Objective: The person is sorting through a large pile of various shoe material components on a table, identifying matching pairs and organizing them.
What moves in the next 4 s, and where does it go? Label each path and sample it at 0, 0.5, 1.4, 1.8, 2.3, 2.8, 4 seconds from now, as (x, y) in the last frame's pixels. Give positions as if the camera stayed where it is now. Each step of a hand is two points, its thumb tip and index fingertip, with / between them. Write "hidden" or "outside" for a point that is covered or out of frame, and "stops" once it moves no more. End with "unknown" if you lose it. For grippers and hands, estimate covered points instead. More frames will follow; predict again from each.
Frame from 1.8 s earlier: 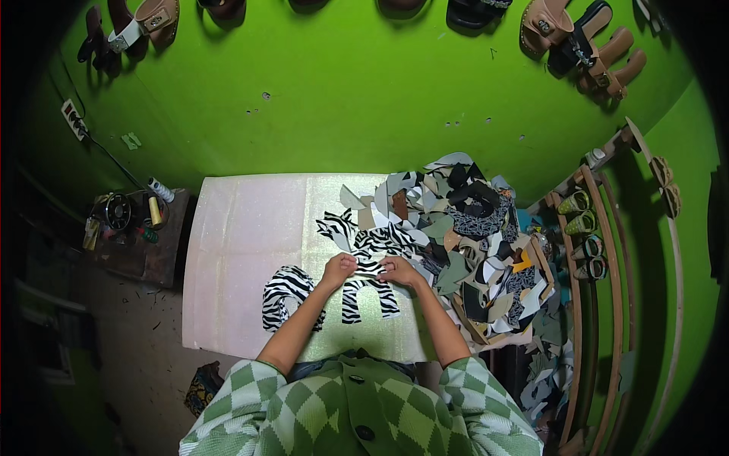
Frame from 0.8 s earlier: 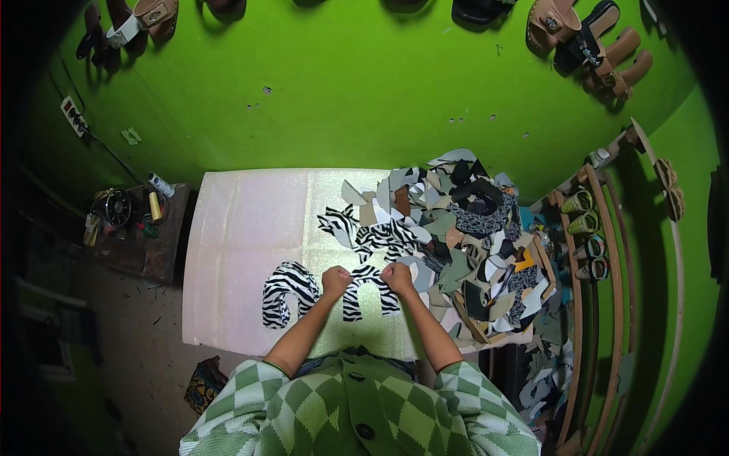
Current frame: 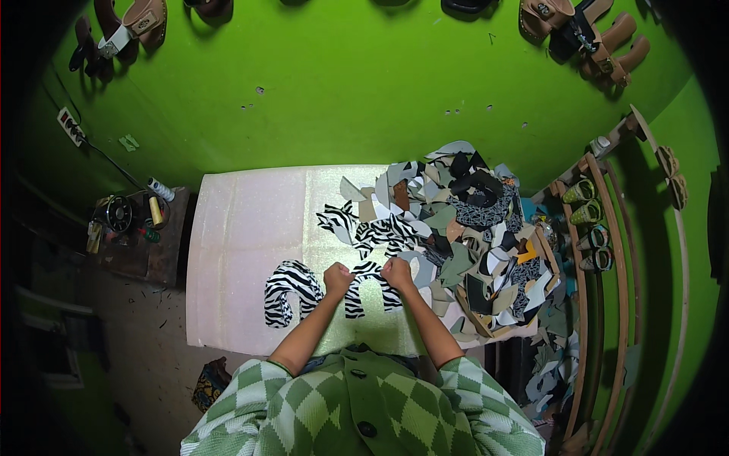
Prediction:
zebra-print U-shaped shoe upper: (369, 272) (368, 272) (371, 271) (370, 270) (365, 275) (338, 271) (287, 272)
left hand: (354, 276)/(347, 273) (349, 289)/(352, 276) (359, 297)/(356, 276) (358, 293)/(352, 275) (356, 287)/(341, 276) (324, 275)/(320, 273) (288, 291)/(273, 273)
right hand: (383, 270)/(387, 270) (381, 287)/(373, 274) (399, 289)/(390, 275) (397, 288)/(389, 276) (377, 281)/(387, 271) (358, 274)/(360, 264) (316, 296)/(303, 277)

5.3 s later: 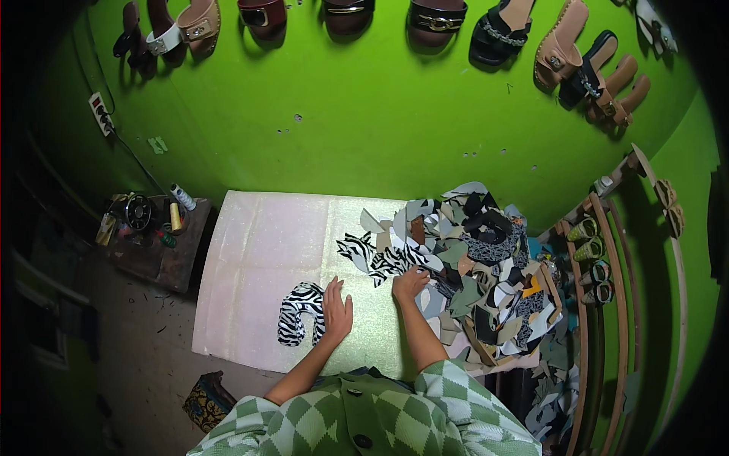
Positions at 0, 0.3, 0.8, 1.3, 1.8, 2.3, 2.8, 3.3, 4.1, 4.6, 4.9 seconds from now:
zebra-print U-shaped shoe upper: (399, 260) (403, 260) (393, 270) (393, 278) (382, 281) (386, 315) (386, 316) (387, 307) stops
left hand: (349, 297)/(342, 282) (343, 298)/(335, 283) (378, 301)/(367, 287) (371, 302)/(366, 301) (359, 302)/(350, 295) (370, 335)/(355, 324) (366, 322)/(358, 313) (376, 302)/(375, 296) (370, 307)/(370, 304) stops
right hand: (405, 277)/(416, 270) (421, 274)/(426, 266) (410, 291)/(411, 284) (406, 327)/(408, 301) (424, 294)/(429, 282) (409, 283)/(407, 270) (396, 274)/(398, 270) (389, 309)/(386, 296) (400, 314)/(403, 307) (404, 312)/(407, 313) (403, 314)/(406, 314)

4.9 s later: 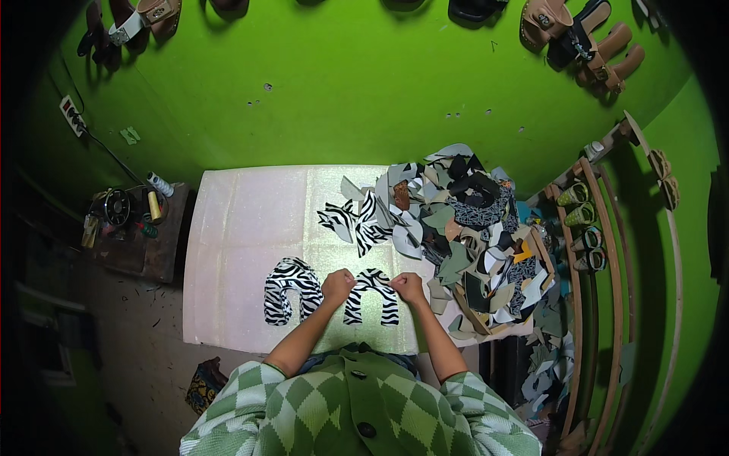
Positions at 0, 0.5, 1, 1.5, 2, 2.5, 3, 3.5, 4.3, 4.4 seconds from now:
zebra-print U-shaped shoe upper: (371, 280) (371, 280) (370, 280) (370, 280) (370, 280) (373, 279) (372, 277) (368, 279) (307, 284) (303, 283)
left hand: (355, 284)/(351, 281) (355, 284)/(350, 281) (354, 283)/(349, 280) (356, 307)/(355, 288) (355, 307)/(355, 288) (373, 304)/(372, 284) (359, 301)/(356, 284) (357, 294)/(346, 283) (290, 280)/(288, 276) (285, 281)/(282, 278)
right hand: (389, 284)/(393, 284) (388, 284)/(392, 284) (390, 284)/(391, 280) (379, 301)/(370, 285) (398, 302)/(391, 288) (400, 304)/(394, 288) (401, 305)/(395, 287) (386, 289)/(393, 284) (332, 279)/(334, 276) (326, 280)/(328, 277)

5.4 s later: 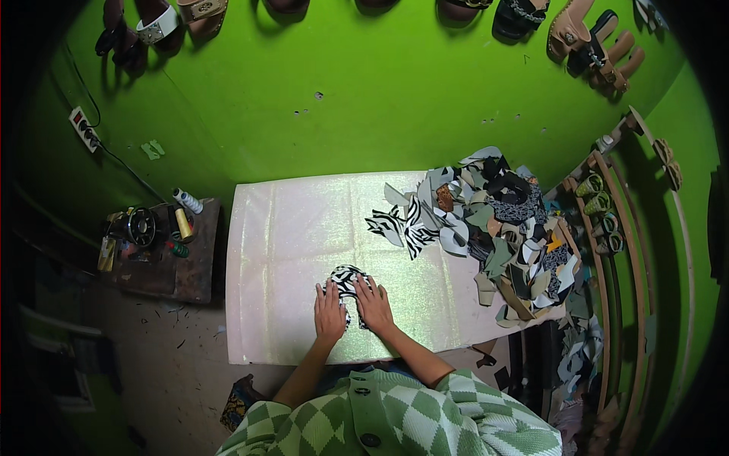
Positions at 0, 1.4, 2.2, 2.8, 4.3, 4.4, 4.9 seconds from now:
bunch of grey, white and brown leather scraps: (443, 199) (452, 195) (498, 174) (519, 170) hidden hidden hidden
bunch of grey leather cutouts: hidden hidden (442, 188) (442, 188) (443, 182) (439, 182) (450, 170)
left hand: (344, 306)/(333, 284) (433, 242)/(433, 214) (412, 233)/(422, 219) (425, 250)/(429, 238) (415, 253)/(420, 238) (416, 254)/(421, 238) (418, 258)/(422, 243)
right hand: (359, 301)/(356, 281) (450, 232)/(447, 200) (499, 179)/(502, 172) (528, 175)/(531, 170) (439, 208)/(431, 193) (431, 223)/(422, 203) (445, 190)/(441, 183)

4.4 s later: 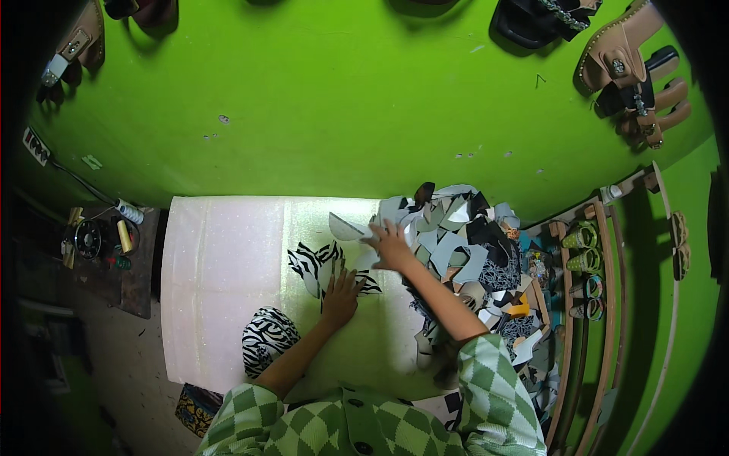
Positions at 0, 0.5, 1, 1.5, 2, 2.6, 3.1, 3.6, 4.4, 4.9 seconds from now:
bunch of grey leather cutouts: (395, 213) (410, 202) (404, 226) stops
black leather piece: hidden hidden hidden (488, 322) (458, 345) (525, 330) (488, 343) (486, 336) (566, 320) (467, 338)
left hand: (354, 296)/(363, 279) (356, 303)/(363, 286) (324, 282)/(325, 270) (327, 284)/(326, 272) (424, 321)/(416, 300) (445, 338)/(442, 314) (450, 336)/(458, 304) (456, 323)/(453, 307) stops
right hand: (378, 261)/(370, 237) (401, 224)/(398, 214) (424, 284)/(420, 274) (496, 308)/(507, 295) (447, 362)/(468, 332) (522, 334)/(537, 325) (487, 348)/(520, 325) (490, 340)/(513, 322) (566, 325)/(568, 312) (473, 347)/(481, 340)

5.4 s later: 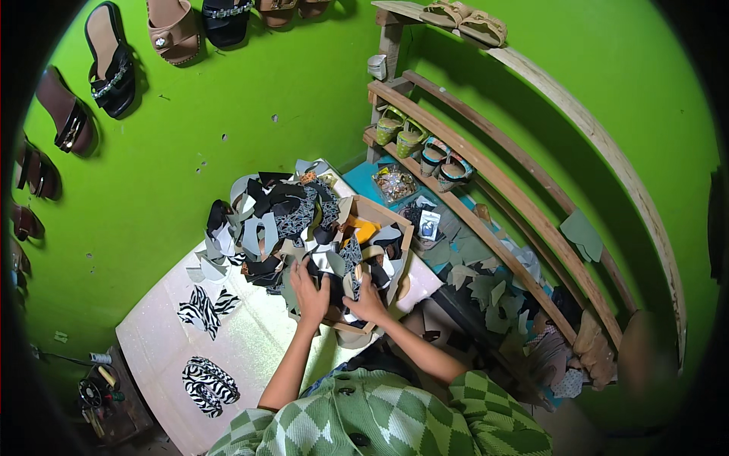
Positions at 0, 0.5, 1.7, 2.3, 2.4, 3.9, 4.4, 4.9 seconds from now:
orange leather piece: (361, 228) (361, 228) (361, 228) hidden hidden (352, 240) (306, 251) (306, 251)
zebra-print piece with green edge: hidden hidden hidden (379, 244) (386, 233) (235, 301) stops
bunch of black, white and tan leather scraps: (327, 267) (331, 279) (322, 292) (327, 292) (327, 293) (316, 297) (319, 304) (315, 305)
left hand: (325, 278)/(304, 262) (338, 291)/(322, 272) (320, 297)/(318, 279) (320, 296)/(317, 277) (320, 297)/(316, 277) (309, 306)/(304, 292) (315, 301)/(303, 293) (312, 299)/(301, 295)
right hand: (343, 299)/(362, 276) (363, 298)/(347, 282) (364, 256)/(378, 228) (392, 240)/(391, 224) (402, 225)/(400, 214) (350, 273)/(358, 261) (337, 315)/(334, 283) (370, 251)/(376, 242)

